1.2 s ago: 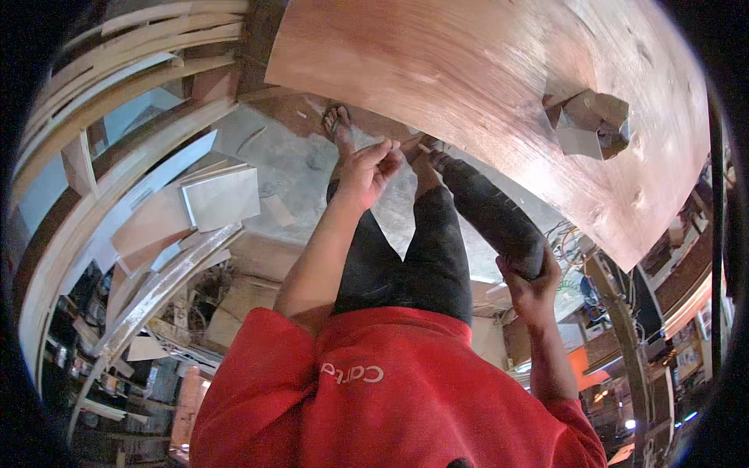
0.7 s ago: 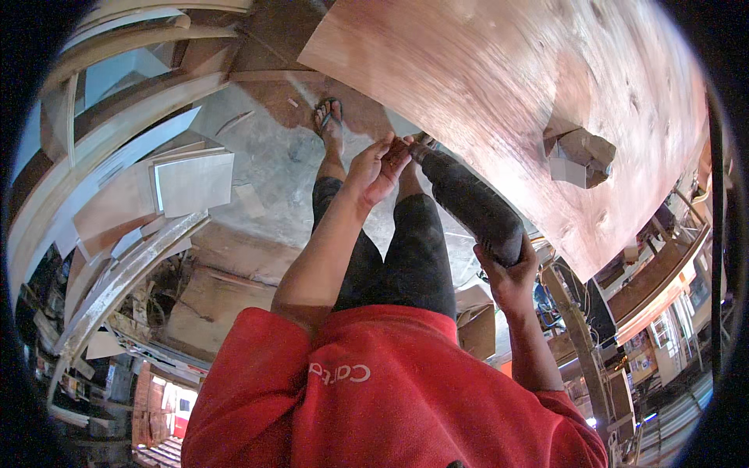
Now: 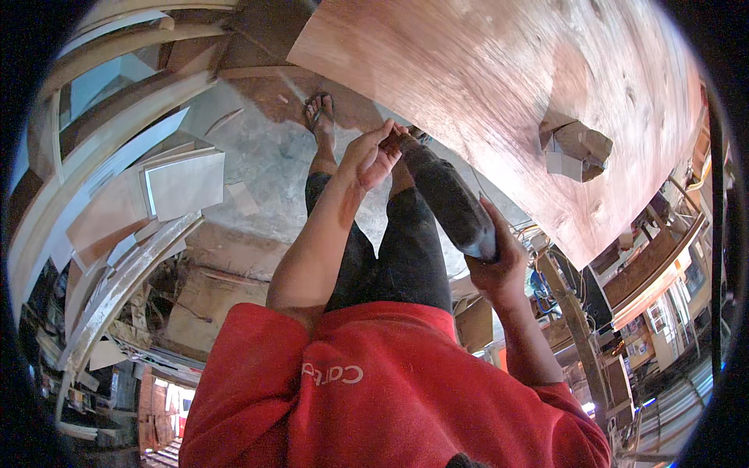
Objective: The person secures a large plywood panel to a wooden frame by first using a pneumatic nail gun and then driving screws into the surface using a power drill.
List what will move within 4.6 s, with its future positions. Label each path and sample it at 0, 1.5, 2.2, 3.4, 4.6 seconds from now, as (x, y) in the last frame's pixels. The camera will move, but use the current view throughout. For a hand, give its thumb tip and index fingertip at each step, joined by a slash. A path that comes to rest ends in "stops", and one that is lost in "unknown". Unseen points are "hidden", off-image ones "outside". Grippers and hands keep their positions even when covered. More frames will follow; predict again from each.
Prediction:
black corded power drill: (449, 199) (441, 161) (433, 150) (489, 252) (491, 256)
left hand: (387, 118)/(396, 121) (373, 145)/(385, 147) (380, 104)/(382, 103) (439, 135)/(428, 132) (550, 154)/(548, 145)
right hand: (467, 243)/(484, 197) (466, 208)/(470, 155) (462, 194)/(465, 143) (472, 276)/(497, 260) (479, 275)/(489, 269)

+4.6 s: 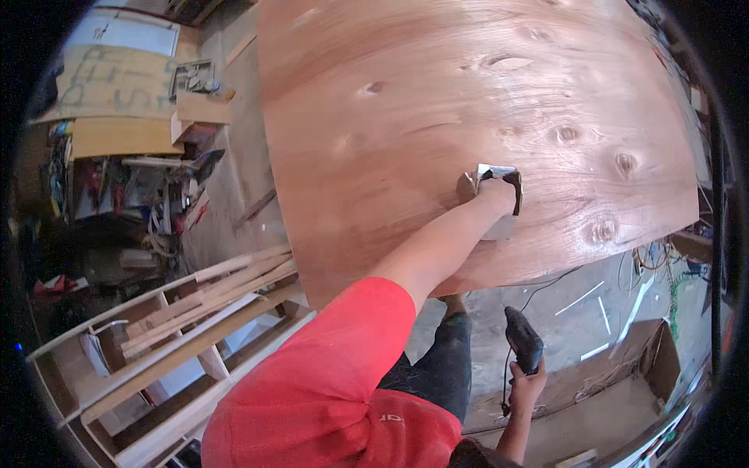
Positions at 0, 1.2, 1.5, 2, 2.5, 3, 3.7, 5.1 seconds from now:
black corded power drill: (523, 339) (540, 335) (557, 329) (575, 324) (621, 204) (606, 151) (565, 71) (557, 56)
small dark screw: hidden hidden hidden hidden (540, 148) (524, 118) (503, 67) (503, 63)
left hand: (503, 208)/(500, 201) (482, 192)/(477, 188) (490, 194)/(486, 191) (508, 183)/(512, 178) (526, 137)/(526, 136) (515, 112)/(514, 113) (494, 66)/(498, 64) (483, 67)/(500, 65)
right hand: (516, 364)/(531, 351) (531, 356)/(549, 343) (547, 352)/(565, 336) (565, 351)/(578, 340) (627, 250)/(629, 234) (617, 189)/(617, 175) (582, 97)/(582, 85) (576, 76)/(573, 66)

